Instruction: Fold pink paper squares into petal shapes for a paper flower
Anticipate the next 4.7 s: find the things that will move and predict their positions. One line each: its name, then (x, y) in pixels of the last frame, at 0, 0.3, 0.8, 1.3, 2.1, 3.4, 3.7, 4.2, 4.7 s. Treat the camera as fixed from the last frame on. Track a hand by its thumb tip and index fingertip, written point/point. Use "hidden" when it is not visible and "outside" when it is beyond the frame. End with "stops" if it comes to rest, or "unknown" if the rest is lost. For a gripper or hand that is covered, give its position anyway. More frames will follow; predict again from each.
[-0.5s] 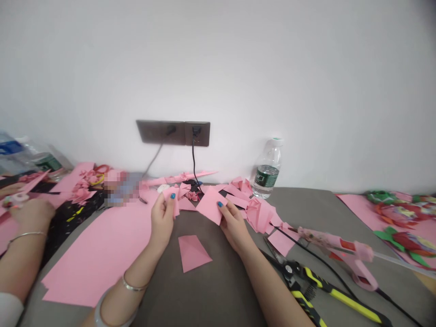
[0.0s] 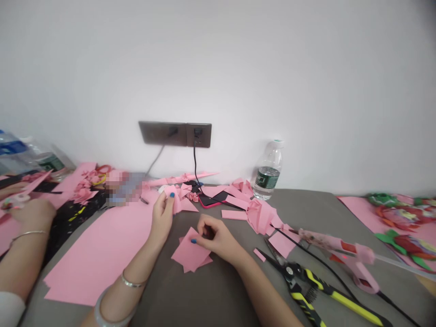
pink paper square: (190, 250) (196, 243) stops
narrow pink paper strip: (174, 199) (190, 206) (184, 192) hidden hidden hidden hidden hidden hidden
creased pink paper piece: (189, 206) (189, 206) (189, 206) (183, 200) (207, 212) (208, 221) (203, 226) (208, 210) (208, 210)
left hand: (174, 195)/(172, 205) (189, 203)/(187, 208) (181, 200)/(183, 191) (179, 202)/(185, 200) (199, 213)/(200, 212) (195, 205)/(196, 217) (191, 204)/(196, 212) (200, 213)/(200, 214) (201, 215)/(203, 213)
right hand: (193, 238)/(204, 237) (203, 219)/(205, 212) (234, 196)/(221, 201) (221, 203)/(210, 210) (211, 208)/(212, 214) (211, 209)/(213, 218) (205, 215)/(211, 224) (213, 207)/(214, 213) (210, 210)/(208, 211)

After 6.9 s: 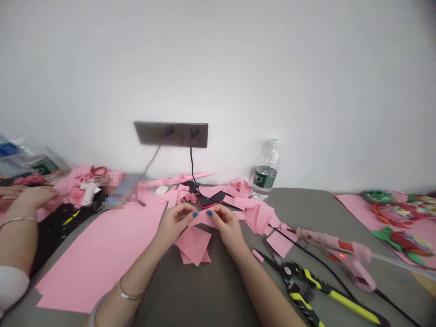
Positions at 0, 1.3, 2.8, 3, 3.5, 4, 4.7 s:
creased pink paper piece: (204, 219) (198, 236) (201, 215) (201, 214) (201, 214) (204, 204) (201, 217)
left hand: (196, 213)/(197, 215) (198, 224)/(190, 232) (190, 210)/(195, 210) (191, 212)/(195, 210) (194, 216)/(198, 215) (184, 207)/(186, 209) (195, 216)/(196, 221)
right hand: (208, 211)/(208, 216) (202, 217)/(206, 229) (209, 209)/(209, 210) (210, 210)/(209, 210) (205, 215)/(201, 218) (228, 207)/(227, 207) (205, 218)/(200, 221)

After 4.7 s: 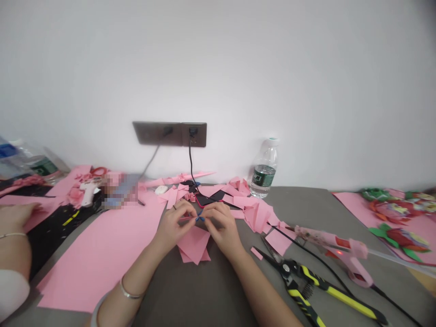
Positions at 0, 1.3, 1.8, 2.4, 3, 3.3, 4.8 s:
left hand: (194, 215)/(195, 220) (190, 207)/(185, 208) (191, 206)/(183, 213) (197, 215)/(190, 213) (202, 223)/(190, 217) (198, 218)/(194, 208) (187, 207)/(188, 190)
right hand: (204, 217)/(199, 220) (206, 213)/(203, 217) (210, 209)/(210, 198) (211, 210)/(215, 194) (208, 214)/(210, 212) (206, 214)/(207, 215) (211, 208)/(213, 209)

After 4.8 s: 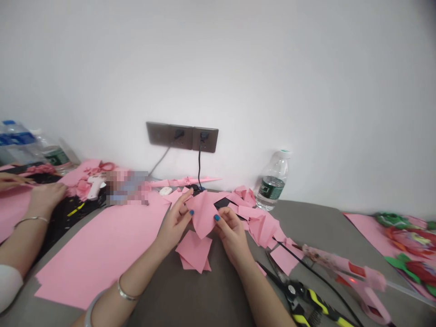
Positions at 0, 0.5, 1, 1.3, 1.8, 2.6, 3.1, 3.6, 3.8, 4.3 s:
creased pink paper piece: (204, 213) (205, 214) (204, 210) (205, 210) (204, 209) (212, 213) (203, 234) (204, 244) (206, 242) (204, 254)
left hand: (192, 210)/(194, 194) (199, 218)/(204, 215) (195, 216)/(200, 216) (195, 215)/(200, 218) (194, 213)/(197, 215) (194, 213)/(193, 224) (202, 222)/(199, 226) (205, 231)/(200, 235) (204, 231)/(200, 235) (206, 231)/(198, 241)
right hand: (216, 214)/(218, 216) (214, 215)/(214, 210) (215, 217)/(209, 216) (215, 221)/(211, 222) (218, 213)/(213, 219) (222, 211)/(222, 219) (210, 217)/(214, 225) (208, 222)/(210, 231) (209, 221)/(212, 231) (208, 228)/(212, 239)

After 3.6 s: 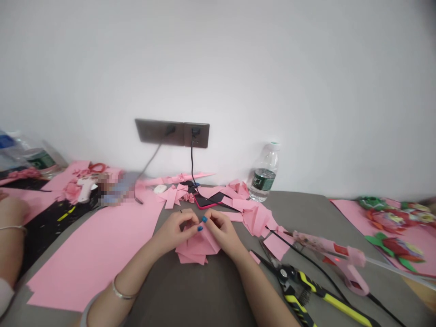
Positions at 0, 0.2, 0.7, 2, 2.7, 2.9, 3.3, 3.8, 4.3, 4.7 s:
pink paper square: (192, 255) (192, 255) (192, 255) (192, 255) (192, 255) (192, 255) (192, 255) (186, 253) (188, 247) (188, 247)
creased pink paper piece: (201, 239) (203, 237) (200, 248) (196, 234) (188, 220) (178, 207) (172, 258) (181, 247) (183, 244) (183, 244)
narrow pink paper strip: hidden hidden hidden (210, 223) (223, 201) (220, 200) (227, 204) hidden hidden hidden
left hand: (200, 226)/(195, 230) (199, 226)/(195, 230) (201, 227)/(194, 237) (198, 220)/(190, 230) (193, 211)/(192, 207) (181, 200)/(184, 198) (181, 255)/(172, 245) (184, 238)/(192, 229) (175, 208)/(178, 197) (176, 208)/(177, 197)
right hand: (203, 217)/(206, 226) (204, 216)/(207, 226) (203, 223)/(207, 233) (212, 207)/(213, 219) (225, 202)/(222, 208) (221, 204)/(220, 203) (224, 197)/(204, 204) (228, 199)/(212, 204) (232, 198)/(218, 205) (232, 197)/(218, 205)

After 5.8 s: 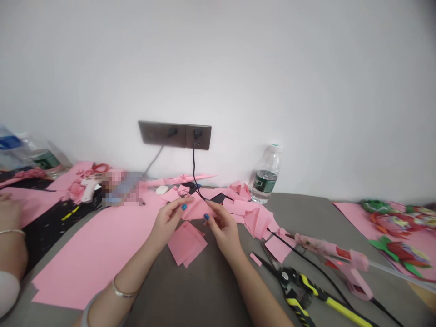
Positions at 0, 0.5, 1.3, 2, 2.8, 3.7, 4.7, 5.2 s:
pink paper rectangle: (197, 209) (198, 212) (199, 218) (199, 221) (202, 230) (199, 225) (212, 221) (203, 224)
left hand: (186, 205)/(192, 201) (194, 216)/(194, 196) (195, 217)/(198, 205) (193, 215)/(197, 210) (194, 214)/(196, 218) (189, 211)/(189, 216) (184, 211)/(185, 221) (192, 217)/(196, 220)
right hand: (206, 215)/(206, 202) (207, 214)/(204, 221) (205, 216)/(207, 217) (206, 215)/(208, 216) (207, 214)/(206, 217) (217, 209)/(214, 208) (222, 207)/(220, 213) (207, 217)/(204, 209)

